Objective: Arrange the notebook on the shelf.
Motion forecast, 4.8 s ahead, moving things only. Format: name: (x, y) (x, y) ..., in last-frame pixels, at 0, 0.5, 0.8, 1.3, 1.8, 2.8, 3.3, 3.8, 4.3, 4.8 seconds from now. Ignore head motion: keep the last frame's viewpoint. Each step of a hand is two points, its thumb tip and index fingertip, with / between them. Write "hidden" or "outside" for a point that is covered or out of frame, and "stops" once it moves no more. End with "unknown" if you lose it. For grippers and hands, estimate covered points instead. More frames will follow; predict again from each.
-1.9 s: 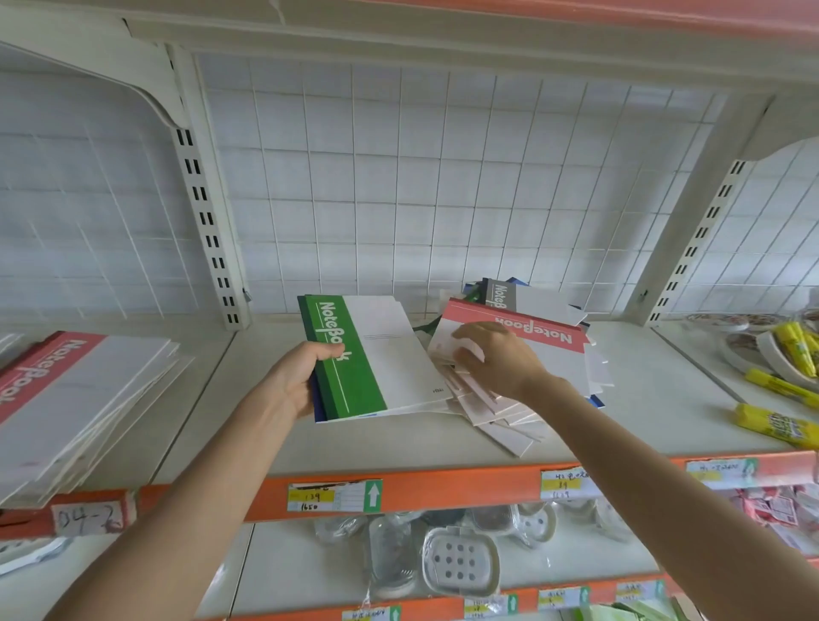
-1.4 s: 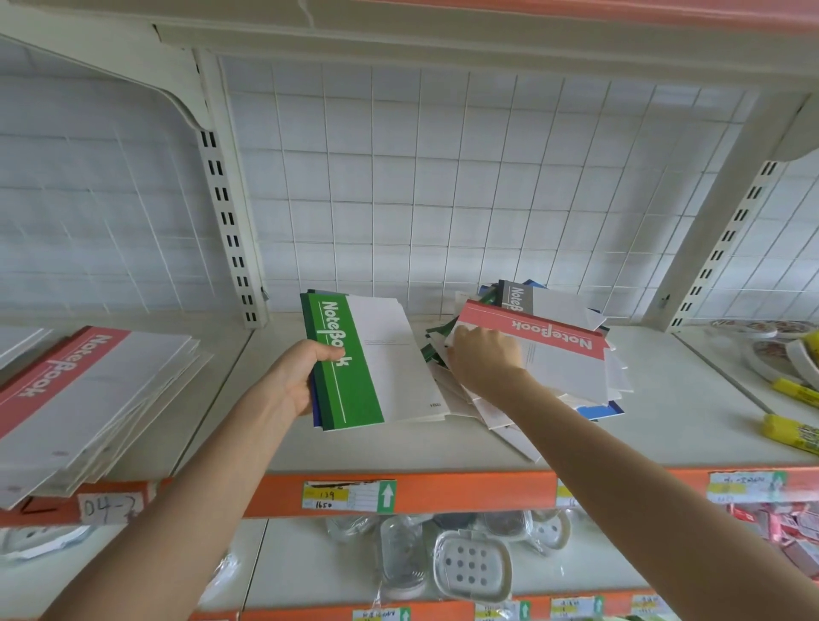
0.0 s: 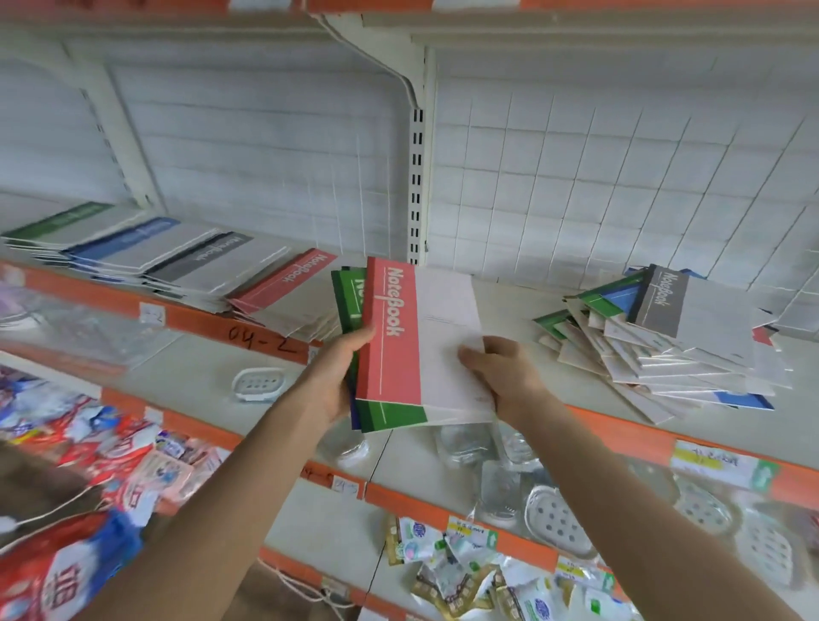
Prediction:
red and white notebook: (422, 335) (312, 328) (269, 323) (335, 295) (334, 286) stops
green and white notebook: (390, 412) (257, 373) (197, 332) (222, 282) (255, 260) (135, 224) (125, 232) (114, 231) (103, 231) (103, 231)
blue and white notebook: hidden hidden hidden hidden hidden (26, 215) outside (34, 203) (147, 227) (147, 244)
gray and white notebook: hidden hidden hidden hidden hidden hidden hidden outside (63, 209) (61, 202)
left hand: (381, 324)/(390, 333) (212, 330)/(239, 340) (151, 329)/(162, 327) (159, 290)/(161, 276) (197, 267)/(206, 252) outside/(5, 209) outside outside (45, 218)/(46, 202) (32, 210)/(40, 193)
right hand: (458, 357)/(451, 353) (332, 345)/(335, 339) (269, 347)/(282, 335) (339, 301)/(357, 295) (289, 253)/(302, 267) (108, 224)/(133, 218) (101, 230)/(113, 232) (48, 213)/(57, 218) (154, 237)/(172, 235) (163, 253)/(157, 257)

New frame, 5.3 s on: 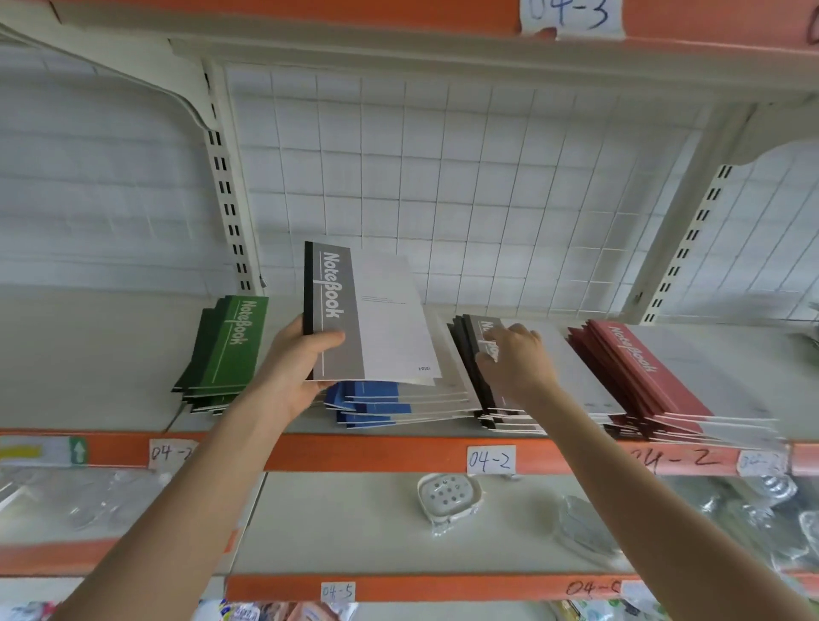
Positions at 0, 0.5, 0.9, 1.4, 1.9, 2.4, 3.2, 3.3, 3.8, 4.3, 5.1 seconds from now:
gray and white notebook: (371, 314) (515, 348) (515, 359) (539, 359) stops
left hand: (344, 337)/(346, 313) (512, 356)/(470, 311) (512, 379)/(511, 344) (578, 397)/(560, 381) (796, 395)/(718, 370) outside outside outside outside outside outside
right hand: (485, 350)/(486, 338) (600, 356)/(596, 334) (607, 360)/(598, 338) (645, 368)/(641, 355) (808, 402)/(802, 386) outside outside outside outside outside outside

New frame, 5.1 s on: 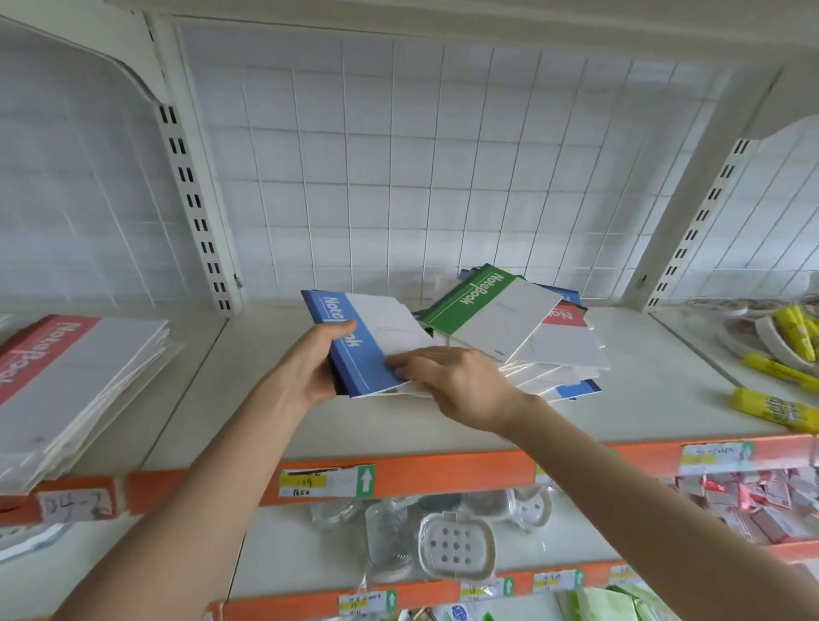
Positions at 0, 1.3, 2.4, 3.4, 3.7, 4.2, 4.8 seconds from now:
blue and white notebook: (374, 339) (348, 373) (299, 404) (136, 547) outside outside outside
green and white notebook: (493, 311) (369, 346) (327, 373) (19, 619) outside outside outside
red and white notebook: (563, 335) (563, 335) (465, 319) (321, 406) (220, 454) (142, 391) (147, 372)
left hand: (360, 325)/(371, 335) (363, 338)/(372, 343) (314, 334)/(332, 359) (158, 479)/(191, 485) outside outside outside
right hand: (422, 378)/(399, 380) (422, 373)/(414, 370) (460, 363)/(450, 358) (321, 482)/(321, 495) (189, 559)/(187, 554) (67, 465)/(100, 440) (49, 419)/(92, 400)

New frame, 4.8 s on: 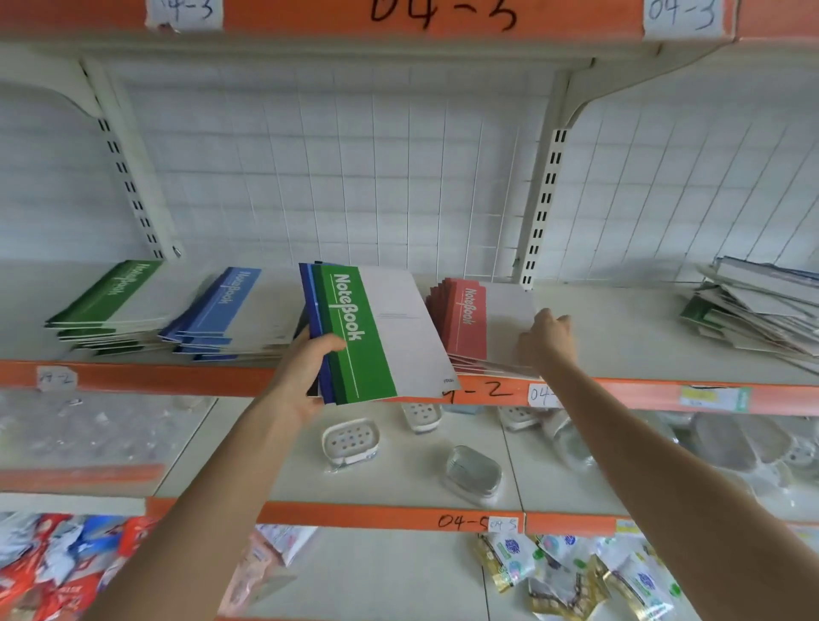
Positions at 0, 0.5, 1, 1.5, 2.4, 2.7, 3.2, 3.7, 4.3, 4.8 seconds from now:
gray and white notebook: hidden hidden hidden hidden hidden hidden (180, 295) (215, 278) (384, 316) (379, 313)
blue and white notebook: (315, 320) (306, 292) (247, 305) (101, 297) outside (53, 289) (235, 291) (240, 304) stops
green and white notebook: (386, 333) (382, 315) (339, 303) (243, 296) (180, 295) (167, 296) (144, 296) stops
left hand: (346, 345)/(349, 330) (346, 320)/(338, 300) (254, 318)/(248, 303) (101, 309)/(93, 296) outside (33, 306)/(31, 284) (105, 303)/(103, 278) (136, 282)/(125, 264) (333, 315)/(328, 289) (399, 350)/(390, 326)
right hand: (534, 336)/(540, 329) (399, 310)/(415, 320) (357, 300)/(363, 303) (237, 294)/(254, 293) (153, 291)/(187, 280) (123, 288)/(134, 308) (281, 300)/(293, 298) (288, 292)/(304, 296) (420, 303)/(418, 316) (418, 310)/(423, 306)

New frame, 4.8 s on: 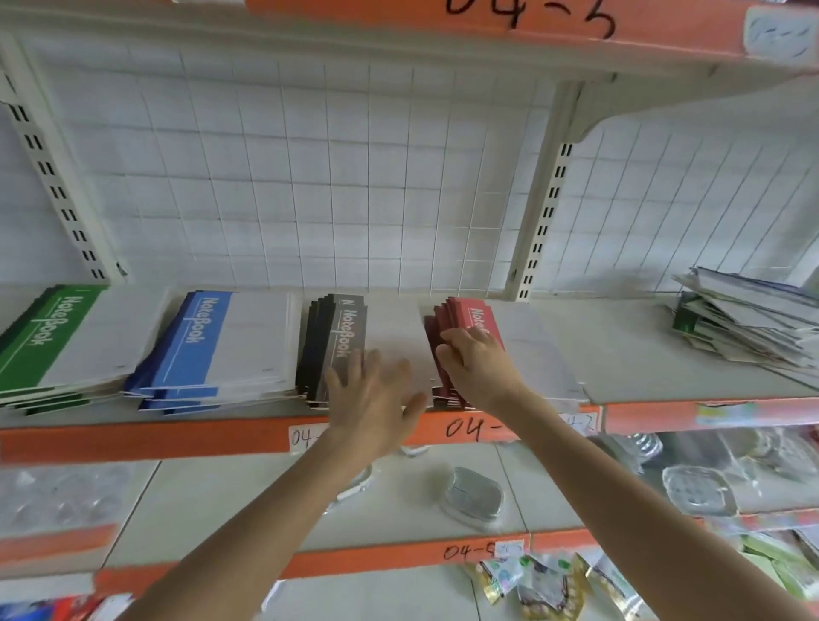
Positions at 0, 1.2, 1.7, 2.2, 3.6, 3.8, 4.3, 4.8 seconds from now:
gray and white notebook: (755, 291) (755, 291) (755, 291) (756, 295) (729, 320) (723, 318) (710, 336) (694, 339)
blue and white notebook: hidden (778, 287) (778, 287) (778, 287) (732, 297) (745, 301) (718, 288) (707, 353)
left hand: (423, 390)/(405, 360) (731, 382)/(698, 353) outside/(803, 340) (793, 301)/(748, 293) (742, 316)/(729, 311) (727, 320)/(735, 319) (717, 328)/(730, 336) (741, 345)/(742, 355)
right hand: (442, 343)/(441, 336) (798, 404)/(792, 385) outside (796, 315)/(790, 310) (759, 300)/(749, 299) (776, 298)/(760, 290) outside/(795, 292) (790, 327)/(767, 324)

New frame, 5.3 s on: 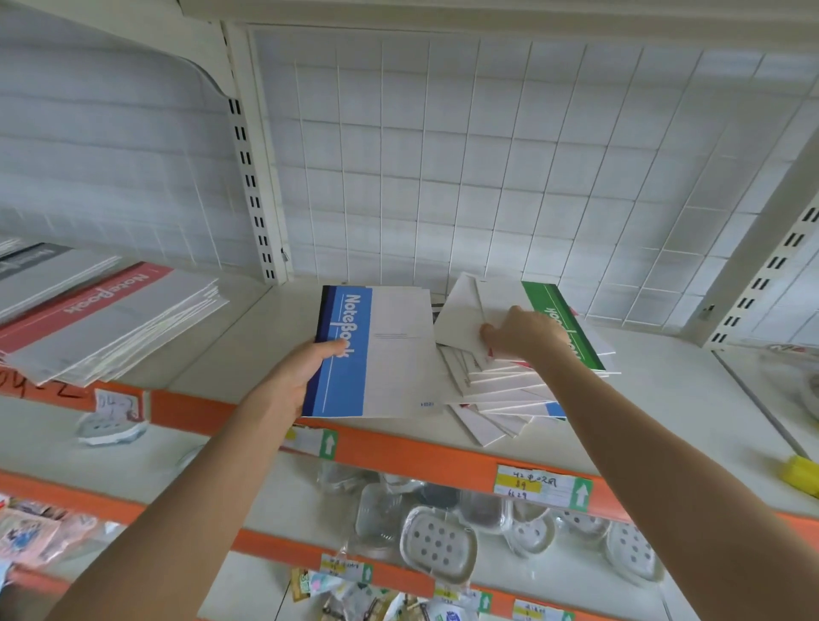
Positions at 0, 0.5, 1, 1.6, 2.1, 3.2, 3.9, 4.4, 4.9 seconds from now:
gray and white notebook: (321, 320) (319, 301) hidden hidden hidden hidden hidden hidden hidden
blue and white notebook: (375, 352) (367, 346) (340, 349) (302, 354) (288, 400) (284, 387) (260, 414) (247, 387) (285, 405)
green and white notebook: (537, 323) (527, 319) (341, 323) (339, 329) (306, 343) (303, 335) (236, 351) (231, 348) (254, 348)
red and white notebook: hidden hidden (479, 319) (479, 319) (479, 319) (471, 299) (387, 374) (339, 337) (377, 342)
left hand: (350, 341)/(354, 346) (344, 331)/(342, 343) (307, 305)/(316, 330) (308, 324)/(314, 323) (304, 336)/(315, 335) (312, 331)/(314, 332) (275, 320)/(285, 354) (283, 334)/(287, 337) (297, 326)/(307, 342)
right hand: (486, 328)/(512, 327) (511, 333)/(506, 319) (444, 366)/(410, 340) (417, 339)/(423, 340) (386, 340)/(381, 322) (506, 332)/(500, 313) (437, 339)/(419, 321) (441, 309)/(421, 325) (437, 342)/(421, 321)

